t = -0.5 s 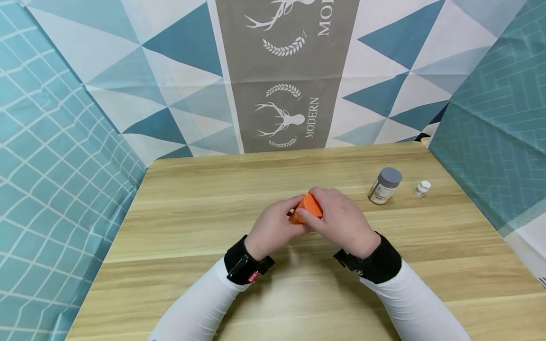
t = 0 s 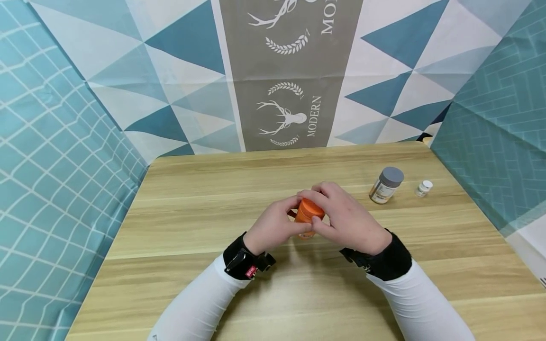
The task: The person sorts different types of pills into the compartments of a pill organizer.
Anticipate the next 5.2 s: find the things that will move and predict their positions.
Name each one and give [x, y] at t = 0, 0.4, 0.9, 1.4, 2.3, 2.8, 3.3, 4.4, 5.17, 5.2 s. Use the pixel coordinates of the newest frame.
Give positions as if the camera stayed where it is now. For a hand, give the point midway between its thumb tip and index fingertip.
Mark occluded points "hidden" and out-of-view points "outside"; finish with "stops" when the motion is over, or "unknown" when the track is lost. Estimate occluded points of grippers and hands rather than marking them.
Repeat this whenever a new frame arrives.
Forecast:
orange pill bottle: [304, 220] [304, 218] [303, 216] [301, 217] [301, 218] [302, 218] [300, 216] [300, 207] [293, 214] [294, 215]
orange bottle cap: [312, 208] [316, 206] [314, 209] [314, 210] [316, 211] [318, 210] [315, 208] [336, 205] [340, 203] [340, 203]
left hand: [311, 217] [315, 217] [311, 215] [310, 214] [312, 217] [312, 218] [309, 217] [304, 209] [295, 217] [294, 218]
right hand: [302, 208] [304, 208] [301, 208] [303, 213] [307, 215] [303, 212] [306, 212] [336, 208] [308, 224] [307, 224]

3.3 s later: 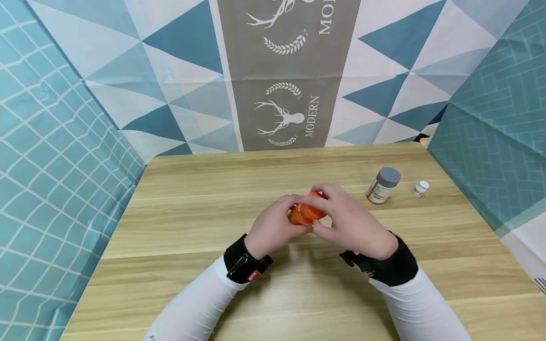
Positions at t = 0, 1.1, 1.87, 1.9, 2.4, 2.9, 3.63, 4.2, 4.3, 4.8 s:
orange bottle cap: [312, 207] [333, 205] [337, 203] stops
left hand: [305, 216] [300, 209] [292, 217] [291, 218] [289, 218] [291, 218] [292, 216] stops
right hand: [303, 212] [333, 208] [305, 223] [304, 224] [305, 228] stops

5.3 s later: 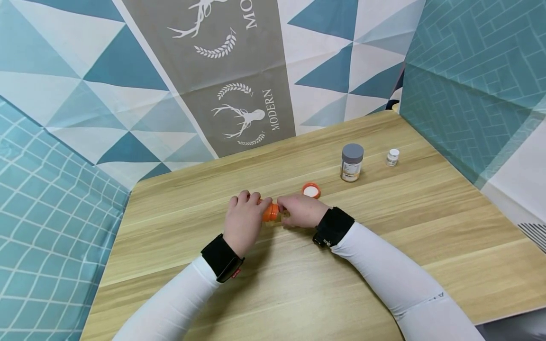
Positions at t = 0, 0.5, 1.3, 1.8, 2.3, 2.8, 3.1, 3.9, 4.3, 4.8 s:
orange pill bottle: [270, 212] [270, 212] [270, 212] [264, 214] [256, 218] [265, 228] stops
orange bottle cap: [311, 191] [311, 191] [311, 191] [311, 191] [309, 190] [307, 190] [306, 194] [297, 189] [276, 201] [273, 212]
left hand: [259, 210] [260, 210] [258, 211] [257, 215] [255, 220] [266, 228] stops
right hand: [278, 220] [278, 220] [277, 222] [277, 222] [275, 207] [289, 190] [290, 197] [276, 193] [257, 211] [268, 223]

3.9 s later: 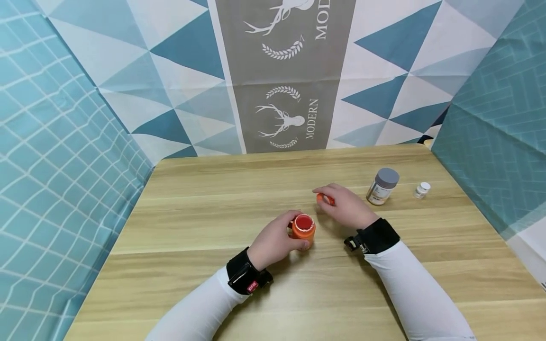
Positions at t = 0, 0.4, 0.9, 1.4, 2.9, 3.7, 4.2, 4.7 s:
orange bottle cap: [326, 199] [309, 207] [304, 217] stops
right hand: [311, 199] [300, 213] [308, 227] [302, 232] [293, 223] [296, 229] [295, 225] [296, 224]

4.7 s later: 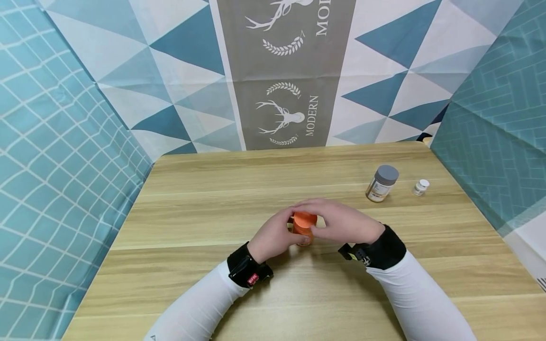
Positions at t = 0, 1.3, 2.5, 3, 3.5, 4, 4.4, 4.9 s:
orange pill bottle: [302, 232] [303, 232] [302, 232] [301, 231] [302, 231] [312, 234] [384, 227] [409, 195]
orange bottle cap: [305, 218] [305, 218] [305, 218] [304, 219] [304, 219] [318, 221] [392, 211] [420, 180]
left hand: [304, 226] [307, 229] [306, 227] [305, 228] [304, 228] [304, 225] [285, 208] [277, 208]
right hand: [296, 220] [300, 219] [295, 221] [294, 222] [293, 223] [306, 224] [380, 213] [409, 182]

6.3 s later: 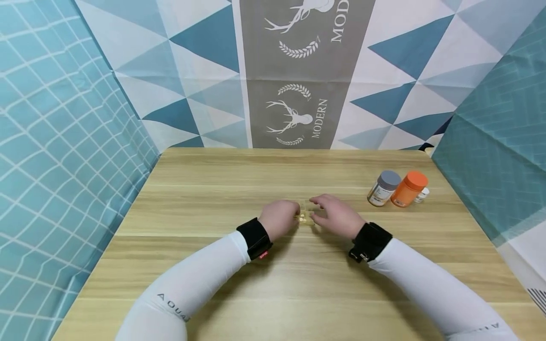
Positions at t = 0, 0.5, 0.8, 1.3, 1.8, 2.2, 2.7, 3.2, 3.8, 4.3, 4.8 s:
right hand: [307, 209] [298, 206] [298, 216] [296, 218] [302, 218] [303, 220] [305, 222] [305, 210] [305, 209] [319, 195] [438, 171]

